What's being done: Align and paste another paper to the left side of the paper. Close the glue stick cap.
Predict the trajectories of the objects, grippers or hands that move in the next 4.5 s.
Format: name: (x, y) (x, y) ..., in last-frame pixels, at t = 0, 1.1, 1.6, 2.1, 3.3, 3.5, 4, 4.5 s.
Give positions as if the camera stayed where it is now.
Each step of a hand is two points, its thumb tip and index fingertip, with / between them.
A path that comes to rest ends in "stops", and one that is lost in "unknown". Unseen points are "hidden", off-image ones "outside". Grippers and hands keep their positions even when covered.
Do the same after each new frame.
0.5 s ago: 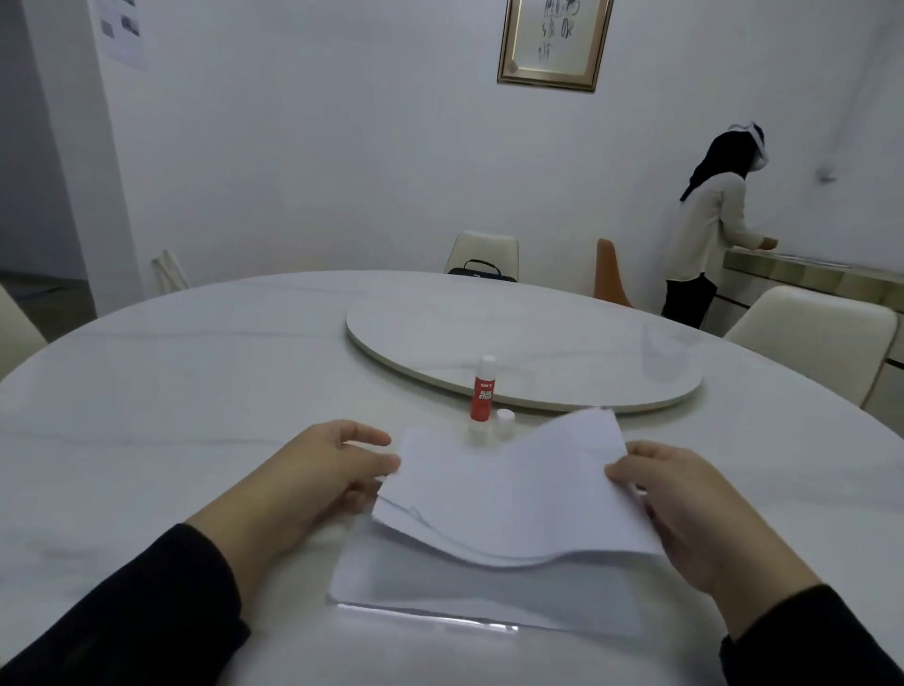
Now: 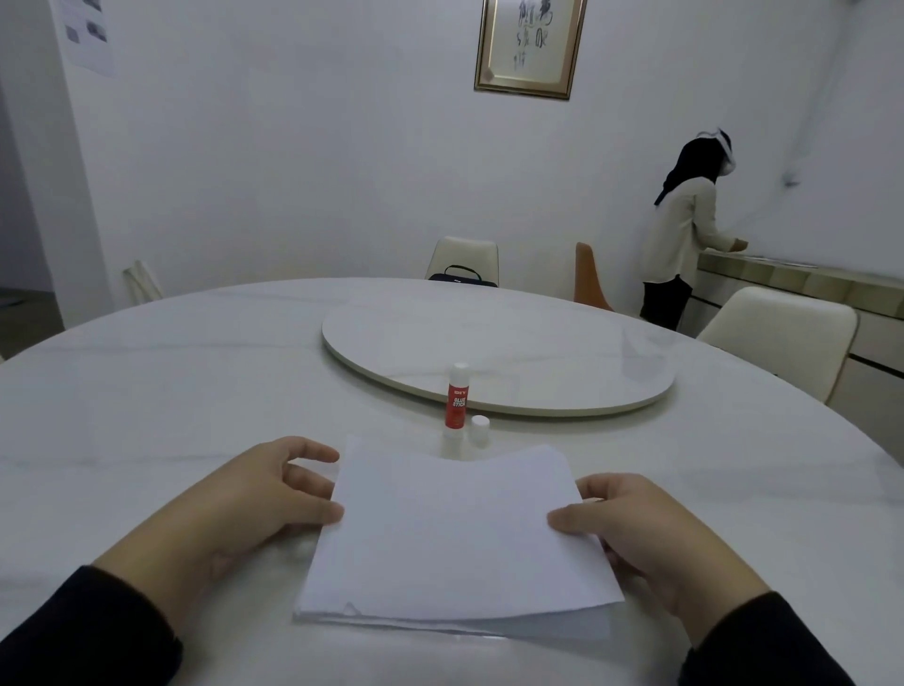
red and white glue stick: (456, 400) (456, 400) (456, 400) (457, 394) (459, 332) (457, 335) (453, 343) (460, 351)
left hand: (339, 521)/(342, 470) (335, 525)/(346, 493) (356, 478)/(354, 462) (466, 389)/(458, 379) (457, 314)/(470, 308) (457, 319)/(469, 313) (452, 321)/(462, 317) (457, 333)/(472, 330)
right hand: (553, 525)/(549, 518) (556, 551)/(563, 528) (529, 447)/(555, 441) (501, 427)/(502, 395) (480, 368)/(451, 369) (486, 361)/(451, 363) (481, 372)/(443, 383) (473, 427)/(460, 389)

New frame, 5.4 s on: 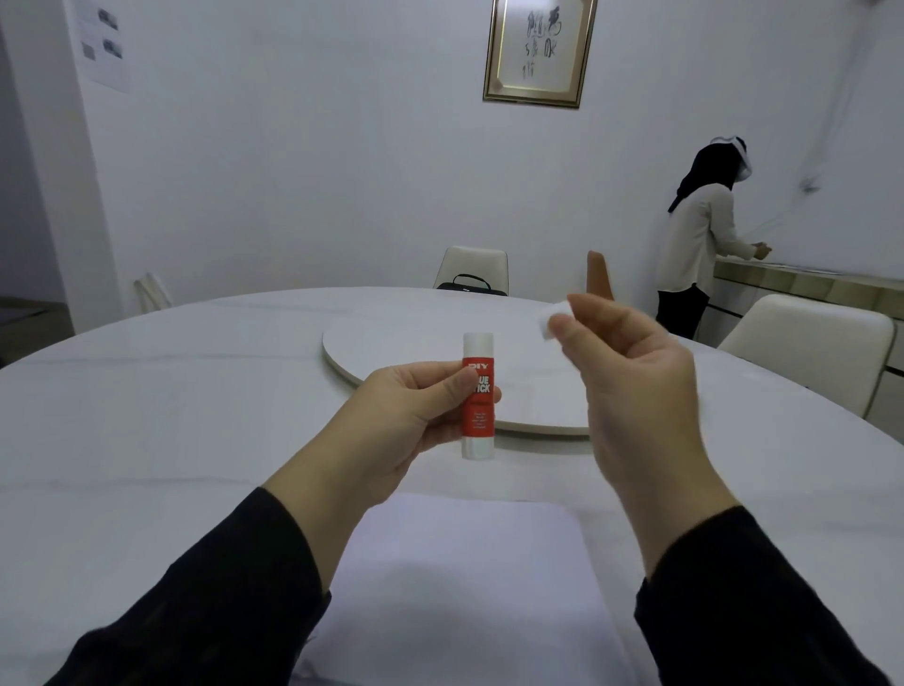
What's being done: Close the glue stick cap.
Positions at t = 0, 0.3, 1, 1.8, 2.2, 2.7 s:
red and white glue stick: (479, 397) (500, 416) (504, 415) (493, 417) (479, 439) (472, 424)
small white glue cap: (555, 320) (511, 336) (507, 352) (497, 354) (490, 385) (479, 381)
left hand: (473, 371)/(493, 375) (499, 389)/(520, 389) (502, 382)/(527, 392) (490, 388)/(515, 394) (481, 408)/(499, 414) (473, 405)/(492, 394)
right hand: (555, 314)/(570, 297) (517, 331)/(511, 308) (509, 328)/(496, 325) (483, 357)/(484, 329) (463, 374)/(481, 369) (482, 382)/(473, 354)

